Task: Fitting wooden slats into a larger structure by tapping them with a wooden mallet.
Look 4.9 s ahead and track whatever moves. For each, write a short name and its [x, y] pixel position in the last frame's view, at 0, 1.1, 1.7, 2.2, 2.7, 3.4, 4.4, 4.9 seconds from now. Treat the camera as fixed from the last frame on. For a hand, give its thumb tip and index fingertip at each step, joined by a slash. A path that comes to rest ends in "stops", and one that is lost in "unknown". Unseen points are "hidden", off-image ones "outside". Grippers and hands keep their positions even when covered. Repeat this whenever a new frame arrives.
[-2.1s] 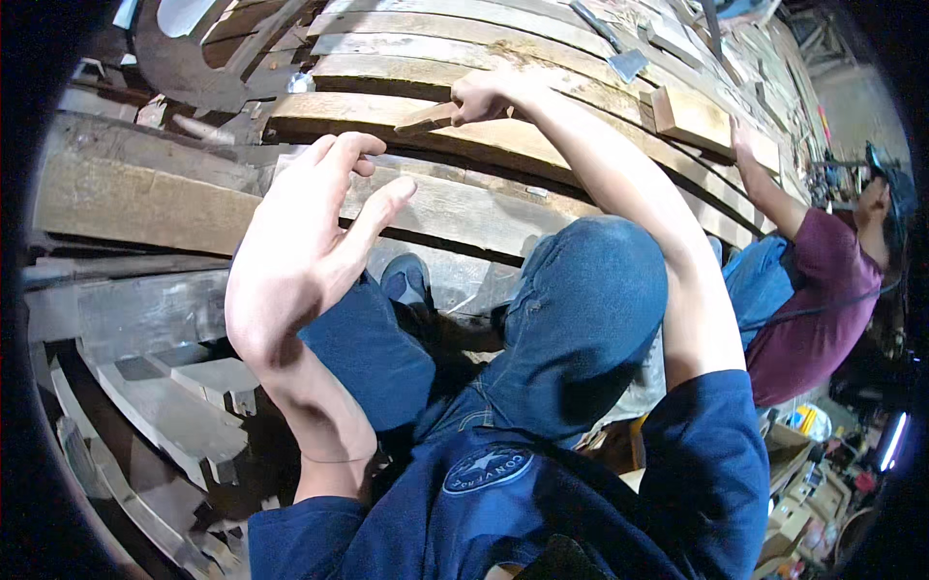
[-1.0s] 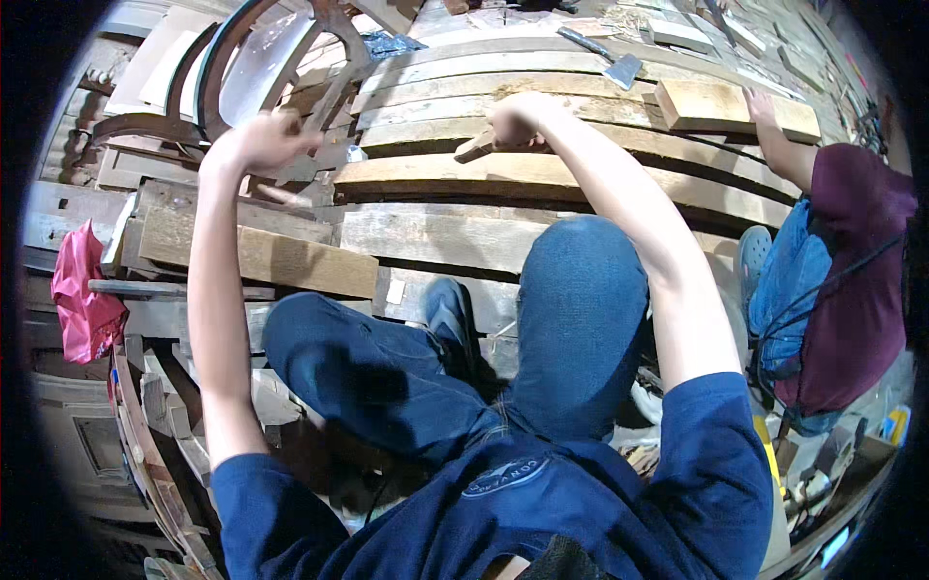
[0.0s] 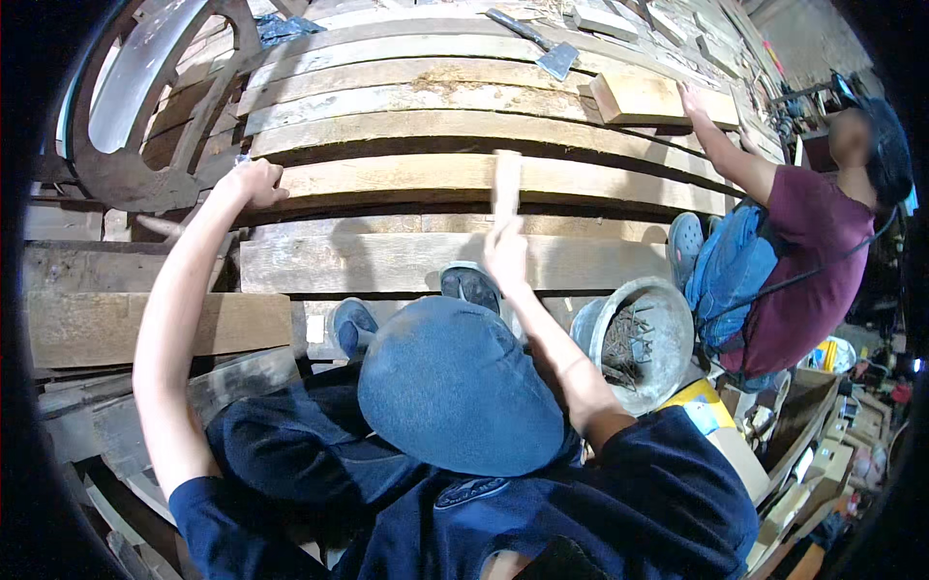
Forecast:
short wooden stick: [507, 200] [587, 198] [503, 205] [509, 187] [484, 160] [490, 154] [559, 164] [507, 172]
left hand: [285, 193]/[271, 180] [286, 191]/[273, 186] [286, 190]/[271, 187] [288, 193]/[274, 188] [277, 214]/[265, 206] [293, 192]/[285, 186] [291, 197]/[284, 191] [302, 197]/[293, 191]
right hand: [495, 228]/[510, 222] [573, 210]/[580, 216] [511, 237]/[523, 232] [512, 216]/[521, 215] [488, 182]/[507, 176] [488, 180]/[504, 173] [548, 186]/[566, 198] [510, 209]/[532, 209]

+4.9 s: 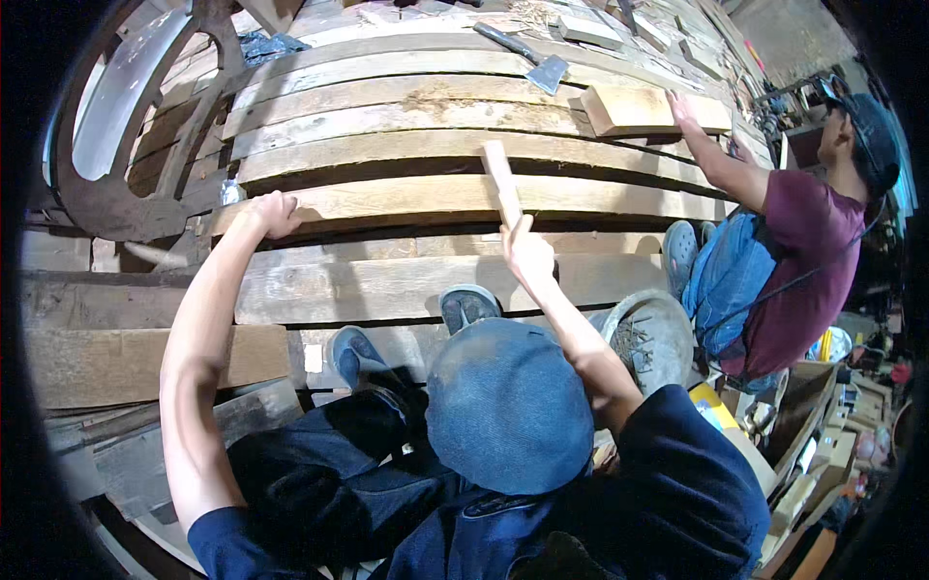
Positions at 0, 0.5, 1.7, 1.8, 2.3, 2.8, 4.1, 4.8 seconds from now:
short wooden stick: [505, 188] [563, 179] [480, 173] [509, 165] [550, 166] [470, 180] [535, 157] [559, 164]
left hand: [295, 220]/[285, 214] [307, 223]/[294, 217] [304, 239]/[294, 233] [307, 240]/[299, 233] [300, 224]/[292, 220] [283, 229]/[275, 226] [297, 205]/[289, 202] [303, 202]/[295, 196]
right hand: [509, 227]/[531, 226] [548, 204]/[567, 214] [484, 215]/[506, 212] [511, 201]/[535, 196] [534, 196]/[556, 201] [482, 217]/[504, 213] [513, 188]/[535, 191] [540, 192]/[561, 195]

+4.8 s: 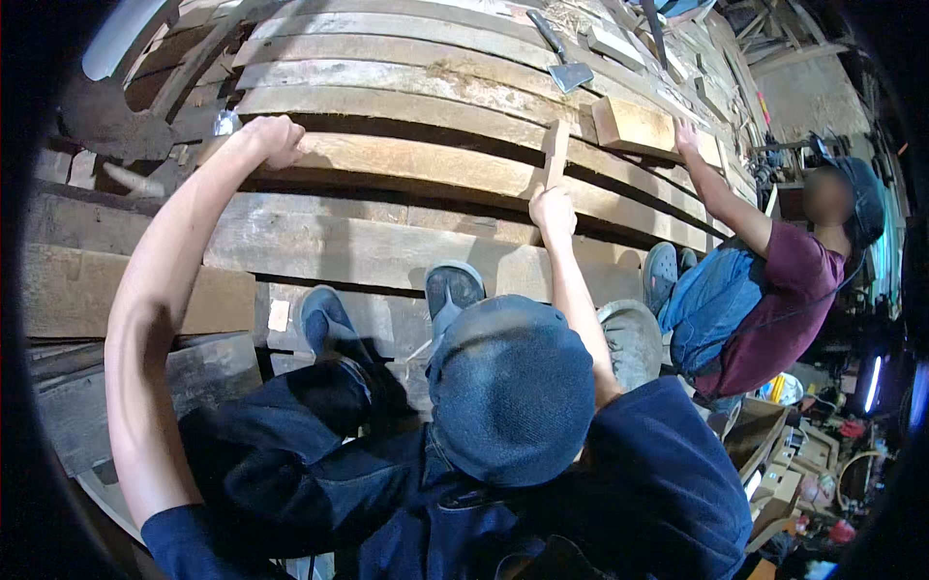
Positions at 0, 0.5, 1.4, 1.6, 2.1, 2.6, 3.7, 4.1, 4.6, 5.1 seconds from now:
short wooden stick: [556, 162] [481, 163] [572, 165] [480, 164] [556, 161] [502, 151] [485, 163] [492, 173] stops
left hand: [294, 152]/[286, 145] [280, 159]/[272, 151] [298, 153]/[290, 145] [280, 162]/[269, 154] [291, 155]/[283, 150] [282, 159]/[271, 154] [301, 165]/[288, 154] [300, 166]/[290, 160] [293, 177]/[285, 166] [290, 174]/[280, 166]
right hand: [533, 186]/[552, 193] [473, 201]/[496, 205] [551, 189]/[567, 200] [481, 202]/[504, 206] [539, 182]/[558, 192] [499, 187]/[517, 192] [500, 206]/[528, 190] [528, 140]/[529, 133] [515, 119]/[522, 119] [510, 116]/[513, 117]

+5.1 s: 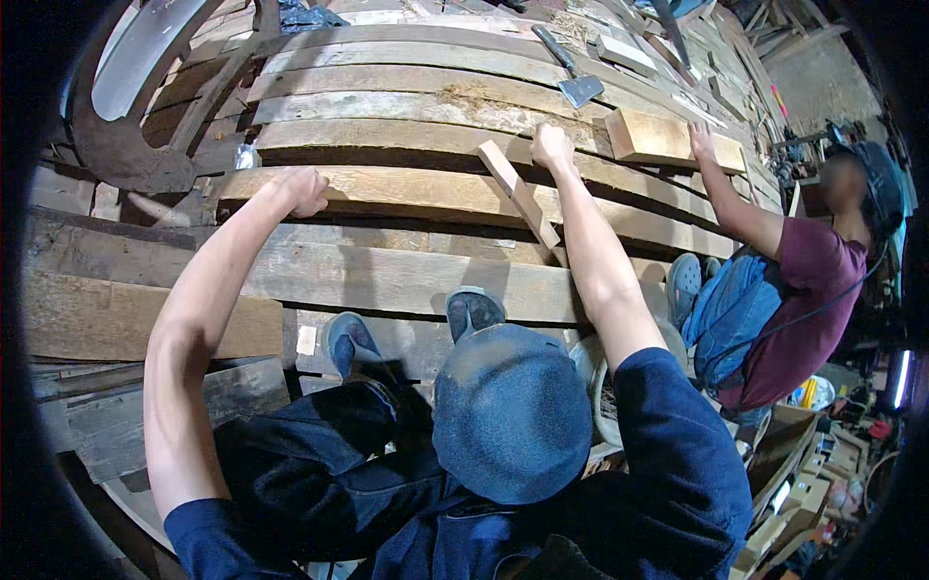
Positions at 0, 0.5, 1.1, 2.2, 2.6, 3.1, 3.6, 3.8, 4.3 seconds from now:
short wooden stick: [520, 194] [520, 194] [518, 186] [519, 197] [486, 218] [519, 225] [517, 223] [536, 213] [505, 223]
left hand: [321, 200]/[312, 192] [324, 197]/[315, 188] [331, 194]/[320, 186] [318, 208]/[309, 200] [320, 207]/[312, 199] [317, 208]/[308, 200] [320, 208]/[316, 190] [332, 206]/[341, 167] [320, 217]/[336, 188]
right hand: [537, 136]/[540, 136] [563, 152]/[569, 155] [528, 228]/[546, 216] [507, 228]/[528, 230] [487, 253]/[506, 252] [523, 262]/[542, 261] [518, 262]/[535, 259] [532, 249]/[549, 251] [512, 259]/[531, 254]

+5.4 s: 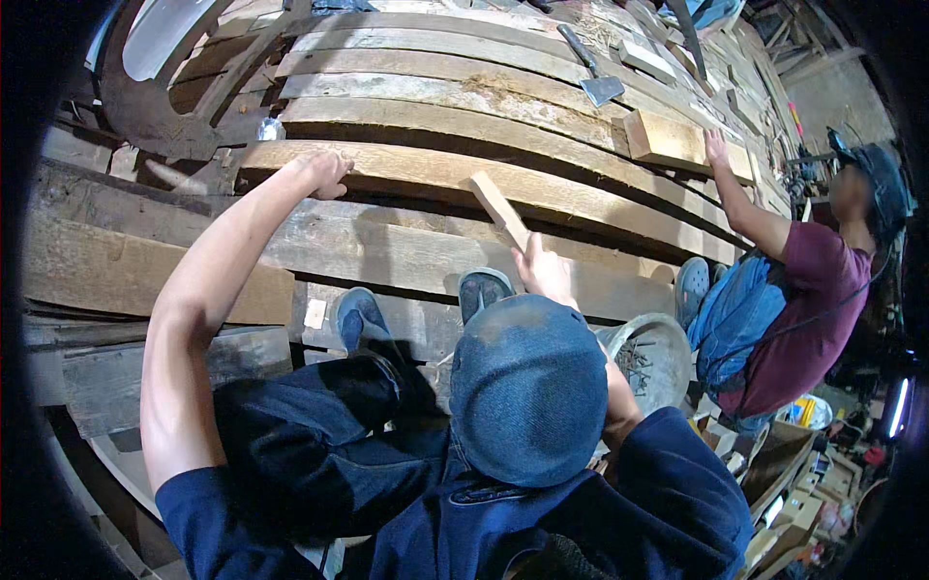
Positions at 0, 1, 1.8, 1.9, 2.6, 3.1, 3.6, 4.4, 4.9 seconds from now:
short wooden stick: [505, 216] [528, 209] [527, 209] [525, 209] [572, 225] [609, 245] [606, 266] [624, 243] [600, 209]
right hand: [518, 253]/[535, 247] [533, 249]/[567, 212] [532, 251]/[561, 221] [531, 250]/[557, 225] [560, 262]/[574, 268] [581, 273]/[591, 284] [609, 268]/[590, 282] [637, 252]/[616, 264] [579, 239]/[585, 255]

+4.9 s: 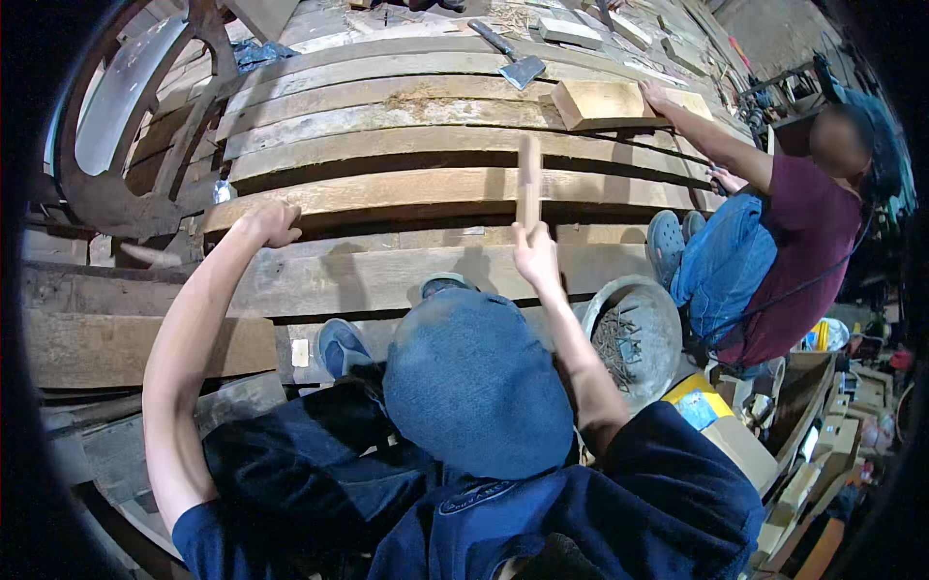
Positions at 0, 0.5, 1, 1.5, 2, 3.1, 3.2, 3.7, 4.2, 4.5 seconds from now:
short wooden stick: [528, 188] [453, 187] [457, 186] [457, 186] [457, 186] [448, 165] [414, 160] [343, 213] [342, 217] [350, 226]
left hand: [296, 235]/[291, 221] [291, 243]/[283, 228] [294, 241]/[289, 225] [292, 244]/[288, 229] [294, 235]/[291, 223] [268, 253]/[263, 241] [261, 251]/[257, 243] [254, 261]/[249, 253] [263, 254]/[257, 245] [262, 274]/[260, 255]
right hand: [516, 223]/[529, 237] [462, 228]/[485, 211] [515, 212]/[522, 193] [517, 202]/[522, 198] [529, 198]/[532, 199] [474, 199]/[482, 173] [462, 175]/[463, 154] [358, 202]/[377, 180] [365, 196]/[360, 191] [368, 217]/[365, 210]

